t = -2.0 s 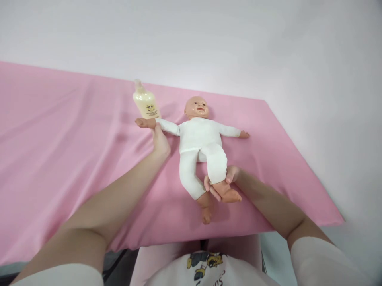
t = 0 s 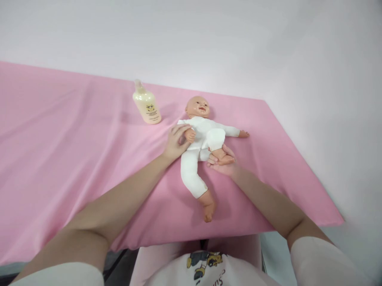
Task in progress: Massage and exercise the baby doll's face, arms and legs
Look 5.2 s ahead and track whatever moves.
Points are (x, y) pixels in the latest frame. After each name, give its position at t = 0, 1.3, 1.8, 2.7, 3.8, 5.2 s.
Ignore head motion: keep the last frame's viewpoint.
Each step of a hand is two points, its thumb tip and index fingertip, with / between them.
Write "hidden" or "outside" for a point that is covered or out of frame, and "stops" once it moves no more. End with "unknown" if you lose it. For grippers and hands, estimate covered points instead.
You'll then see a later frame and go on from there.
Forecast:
left hand: (192, 139)/(190, 128) (182, 129)/(178, 122) (186, 132)/(183, 123) (192, 139)/(191, 127) (178, 127)/(176, 122) (172, 124)/(171, 121)
right hand: (219, 141)/(210, 150) (229, 163)/(212, 172) (213, 150)/(204, 160) (218, 145)/(211, 160) (222, 181)/(207, 184) (228, 181)/(208, 185)

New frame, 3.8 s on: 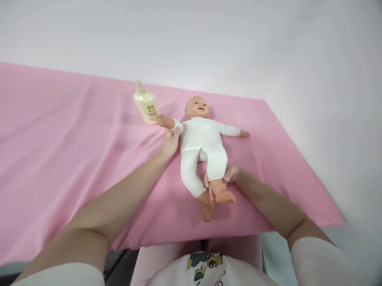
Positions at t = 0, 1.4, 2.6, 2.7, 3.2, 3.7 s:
left hand: (178, 127)/(176, 122) (172, 124)/(171, 121) (172, 125)/(175, 122) (175, 126)/(176, 122) (192, 139)/(190, 126) (168, 125)/(168, 121)
right hand: (222, 181)/(208, 184) (228, 181)/(208, 185) (222, 180)/(200, 185) (224, 177)/(202, 184) (213, 147)/(208, 151) (222, 176)/(206, 182)

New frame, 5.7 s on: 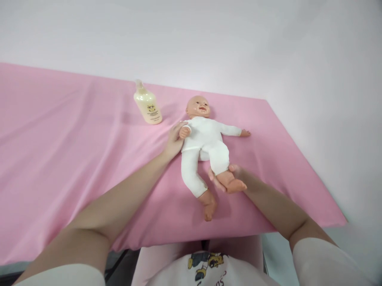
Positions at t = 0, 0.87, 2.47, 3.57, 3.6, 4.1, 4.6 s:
right hand: (229, 166)/(210, 179) (219, 180)/(200, 185) (229, 177)/(204, 182) (227, 173)/(207, 180) (227, 174)/(208, 181) (218, 143)/(210, 154) (218, 153)/(205, 163)

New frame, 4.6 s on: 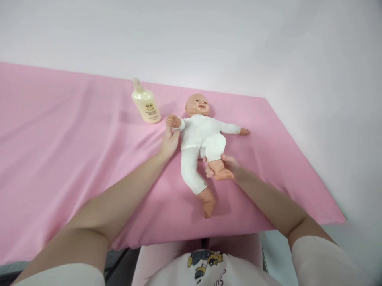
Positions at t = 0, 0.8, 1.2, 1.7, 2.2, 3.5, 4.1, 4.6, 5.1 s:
left hand: (180, 128)/(177, 121) (185, 132)/(185, 124) unknown
right hand: (216, 152)/(204, 162) (217, 143)/(209, 150) (219, 139)/(210, 150) (216, 172)/(204, 179) (217, 141)/(209, 153) (214, 146)/(206, 155) (222, 142)/(200, 159) (215, 146)/(204, 157) (212, 148)/(211, 150)

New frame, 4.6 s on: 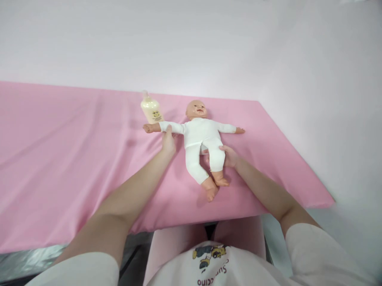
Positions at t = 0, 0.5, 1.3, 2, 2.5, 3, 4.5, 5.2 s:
left hand: (169, 123)/(172, 123) (182, 126)/(179, 127) (189, 133)/(187, 137) (197, 142)/(193, 141) (197, 141)/(193, 141) (199, 142)/(194, 142) (197, 141)/(195, 140) (193, 139)/(195, 141)
right hand: (213, 144)/(204, 154) (211, 145)/(210, 147) (184, 144)/(183, 133) (188, 145)/(185, 134) (188, 147)/(186, 134) (191, 138)/(188, 134) stops

